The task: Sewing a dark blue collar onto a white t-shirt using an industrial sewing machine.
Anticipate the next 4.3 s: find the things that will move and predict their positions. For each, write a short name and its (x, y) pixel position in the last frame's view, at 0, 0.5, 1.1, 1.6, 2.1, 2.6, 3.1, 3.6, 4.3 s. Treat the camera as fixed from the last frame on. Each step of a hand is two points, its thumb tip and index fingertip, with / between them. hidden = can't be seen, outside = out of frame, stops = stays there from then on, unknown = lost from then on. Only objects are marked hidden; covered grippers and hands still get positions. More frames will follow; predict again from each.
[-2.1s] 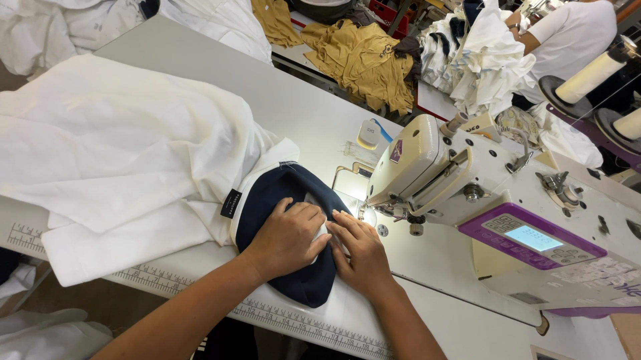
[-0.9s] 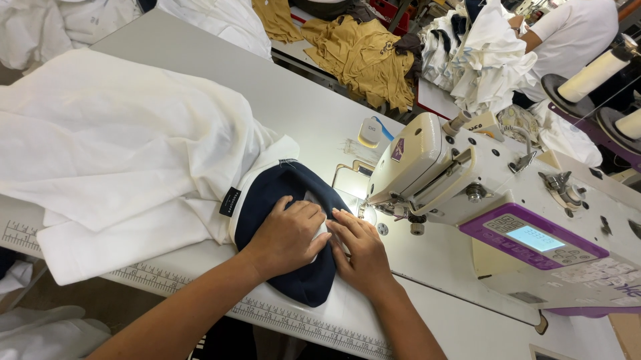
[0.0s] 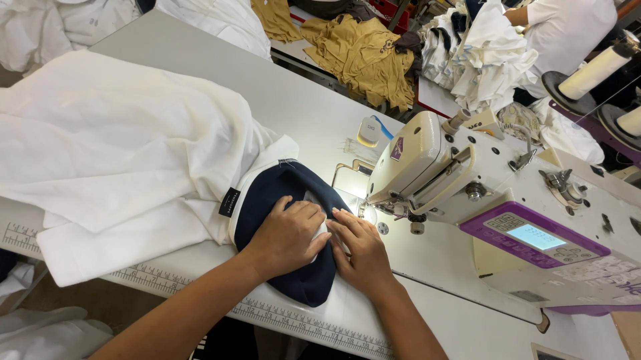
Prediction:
white t-shirt with navy collar: (168, 167) (168, 167) (168, 167) (169, 167) (168, 167) (168, 167) (167, 167) (168, 167) (162, 188)
left hand: (330, 235)/(322, 220) (330, 235)/(322, 220) (330, 235)/(321, 220) (329, 236)/(322, 220) (330, 235)/(322, 220) (330, 236)/(322, 220) (330, 236)/(322, 221) (330, 236)/(322, 221) (298, 227)/(302, 224)
right hand: (333, 241)/(326, 224) (333, 241)/(326, 225) (333, 241)/(326, 223) (333, 241)/(326, 224) (334, 241)/(326, 223) (333, 240)/(325, 223) (333, 241)/(325, 224) (333, 241)/(326, 223) (328, 268)/(321, 243)

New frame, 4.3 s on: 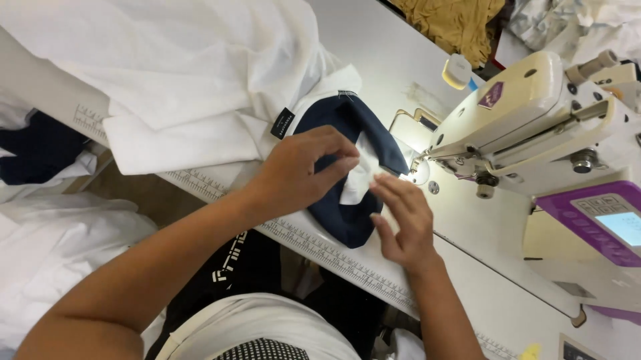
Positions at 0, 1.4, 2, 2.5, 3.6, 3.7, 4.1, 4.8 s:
white t-shirt with navy collar: (220, 90) (231, 95) (230, 112) (241, 99) (277, 93) stops
left hand: (357, 158)/(360, 157) (365, 212)/(379, 198) (356, 224)/(359, 210) (345, 153)/(364, 151) (389, 160)/(384, 138) (389, 154)/(388, 134) (390, 149)/(386, 133) (382, 153)/(384, 140)
right hand: (373, 210)/(370, 183) (367, 212)/(362, 186) (357, 211)/(358, 194) (361, 235)/(363, 213) (399, 199)/(386, 189) stops

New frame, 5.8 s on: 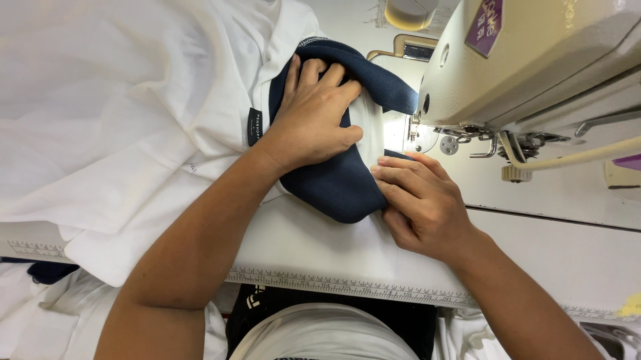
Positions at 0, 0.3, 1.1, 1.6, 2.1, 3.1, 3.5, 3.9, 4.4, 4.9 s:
white t-shirt with navy collar: (184, 122) (184, 123) (183, 122) (175, 129) (182, 144) (185, 146) (175, 144) (160, 137) (165, 139) (166, 148)
left hand: (351, 128)/(354, 107) (369, 130)/(350, 108) (375, 166)/(355, 106) (363, 168)/(347, 106) (382, 129)/(353, 112) (382, 165)/(376, 178) (392, 166)/(379, 169) (343, 104)/(341, 116) (348, 105)/(347, 117) (339, 109)/(348, 118)
right hand: (395, 194)/(371, 186) (396, 194)/(372, 187) (404, 197)/(385, 193) (435, 151)/(432, 129) (421, 125)/(423, 136) (404, 205)/(409, 207) (417, 176)/(406, 162) (429, 173)/(420, 150) (421, 171)/(415, 149) (413, 172)/(409, 148)

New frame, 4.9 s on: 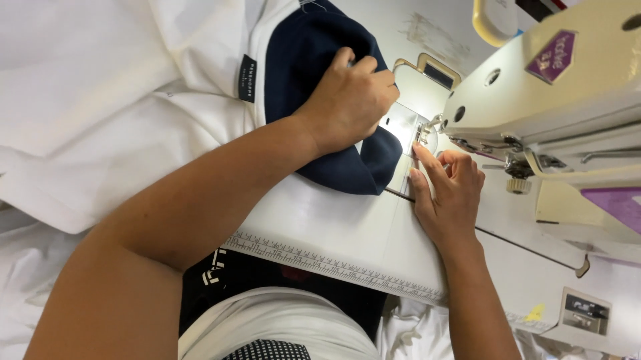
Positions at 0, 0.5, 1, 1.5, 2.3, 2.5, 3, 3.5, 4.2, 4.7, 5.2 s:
white t-shirt with navy collar: (175, 80) (174, 82) (173, 70) (181, 58) (183, 56) (190, 53) (219, 51) (206, 44) (173, 63) (180, 66) (173, 30)
left hand: (366, 97)/(372, 107) (367, 95)/(369, 107) (367, 79)/(370, 92) (401, 163)/(397, 151) (397, 171)/(404, 147) (396, 170)/(406, 146) (397, 166)/(409, 147) (396, 165)/(406, 150) (400, 167)/(383, 162) (410, 181)/(404, 143) (401, 171)/(411, 144)
right hand: (417, 171)/(418, 149) (423, 171)/(422, 152) (426, 169)/(421, 153) (426, 168)/(421, 153) (421, 168)/(421, 147) (423, 168)/(426, 148) (417, 170)/(418, 161) (426, 168)/(426, 153) (421, 171)/(424, 147) (421, 169)/(423, 146) (430, 168)/(426, 156)

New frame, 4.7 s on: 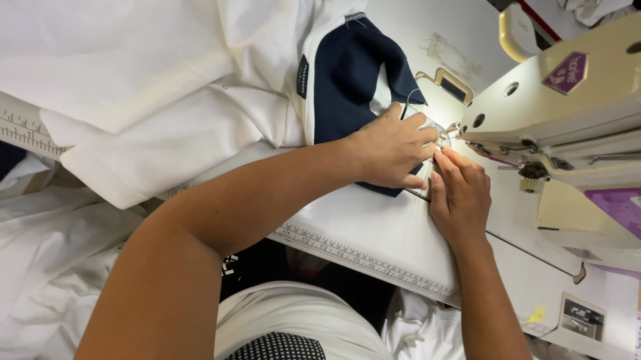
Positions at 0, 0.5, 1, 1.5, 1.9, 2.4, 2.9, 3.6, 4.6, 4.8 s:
white t-shirt with navy collar: (220, 70) (242, 37) (299, 60) (309, 60) (298, 59) (219, 74) (199, 57) (233, 67) (230, 52) (232, 30)
left hand: (425, 186)/(420, 151) (420, 175)/(429, 151) (416, 173)/(428, 150) (418, 173)/(432, 150) (411, 198)/(428, 175) (375, 202)/(364, 188) (355, 122)/(350, 113) (381, 127)/(386, 106) (374, 131)/(383, 105) (377, 126)/(385, 108)
right hand: (436, 175)/(438, 154) (445, 174)/(441, 163) (430, 175)/(427, 167) (424, 170)/(427, 173) (442, 166)/(440, 160) (383, 201)/(374, 177) (374, 195)/(364, 182) (392, 184)/(372, 172) (387, 191)/(370, 172) (401, 190)/(383, 173)

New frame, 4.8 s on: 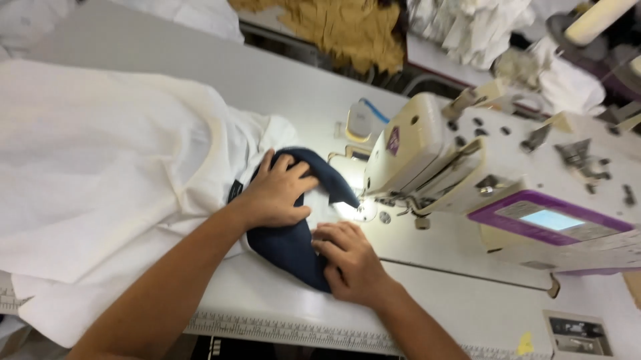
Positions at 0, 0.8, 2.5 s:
white t-shirt with navy collar: (165, 175) (146, 192) (262, 121)
left hand: (306, 208)/(312, 191) (353, 284)/(349, 273) (10, 285)/outside
right hand: (331, 258)/(313, 247) (327, 264)/(319, 251) (298, 289)/(297, 262)

